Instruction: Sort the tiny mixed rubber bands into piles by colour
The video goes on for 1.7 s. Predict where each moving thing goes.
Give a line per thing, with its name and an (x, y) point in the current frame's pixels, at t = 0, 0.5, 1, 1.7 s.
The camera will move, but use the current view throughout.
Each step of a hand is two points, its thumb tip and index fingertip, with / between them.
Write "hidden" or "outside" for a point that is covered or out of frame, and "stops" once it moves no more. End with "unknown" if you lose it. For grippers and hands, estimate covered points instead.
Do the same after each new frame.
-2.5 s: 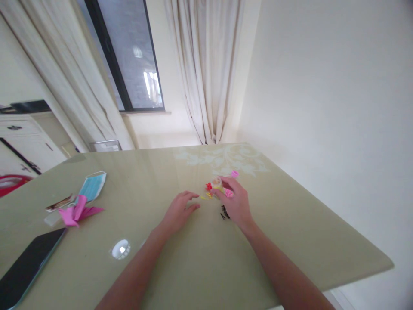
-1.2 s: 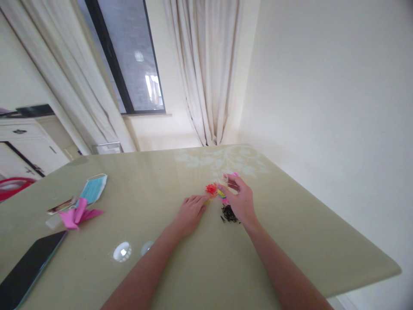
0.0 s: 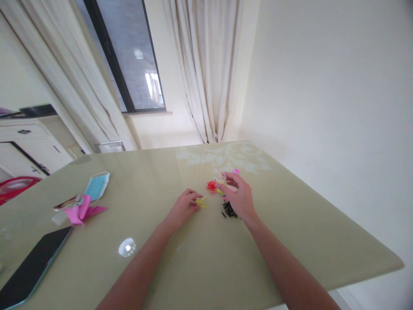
small clear plastic jar: (224, 181) (218, 183) (214, 192) (209, 195)
left hand: (199, 206)/(203, 198) (204, 201)/(207, 204) (194, 189)/(197, 191) (198, 199)/(204, 196)
right hand: (218, 182)/(221, 174) (214, 185)/(216, 176) (208, 197)/(206, 185) (205, 199)/(202, 188)

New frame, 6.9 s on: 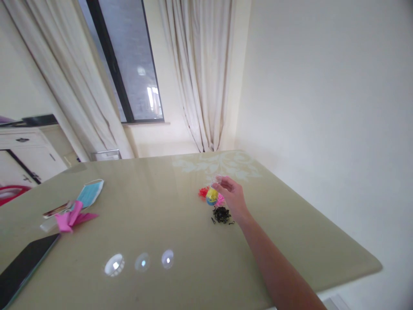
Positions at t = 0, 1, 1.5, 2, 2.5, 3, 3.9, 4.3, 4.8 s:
small clear plastic jar: (212, 195) (212, 194) (204, 199) (186, 202) (190, 201) (192, 204) (195, 208) stops
bunch of black rubber bands: (221, 215) (221, 215) (221, 215) (221, 215) (221, 215) (219, 202) (202, 205) stops
right hand: (213, 184)/(214, 180) (213, 184)/(213, 180) (206, 189)/(206, 185) (212, 195)/(212, 196) (225, 218)/(224, 211) (221, 202)/(220, 204) (205, 205)/(202, 206) (199, 207)/(205, 210) (202, 202)/(201, 205)

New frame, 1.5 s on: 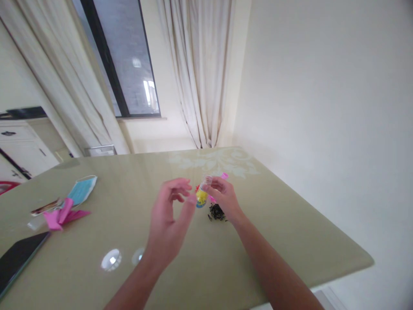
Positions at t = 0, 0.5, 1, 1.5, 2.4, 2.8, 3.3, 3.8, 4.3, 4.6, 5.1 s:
small clear plastic jar: (201, 196) (183, 199) (187, 198) (189, 201) (192, 205) (192, 207) (192, 205) (182, 199) (190, 202) (193, 203) (192, 205)
bunch of black rubber bands: (217, 212) (217, 212) (219, 212) (217, 199) (200, 202) (199, 204) (198, 202) (213, 213) (213, 209) (206, 200) (199, 202)
right hand: (203, 186)/(204, 181) (210, 192)/(210, 192) (222, 215)/(221, 208) (218, 198)/(217, 201) (202, 202)/(199, 203) (196, 204)/(203, 207) (199, 199)/(198, 202) (214, 216)/(213, 208) (215, 212)/(213, 215) (205, 196)/(205, 196) (202, 198)/(196, 201)

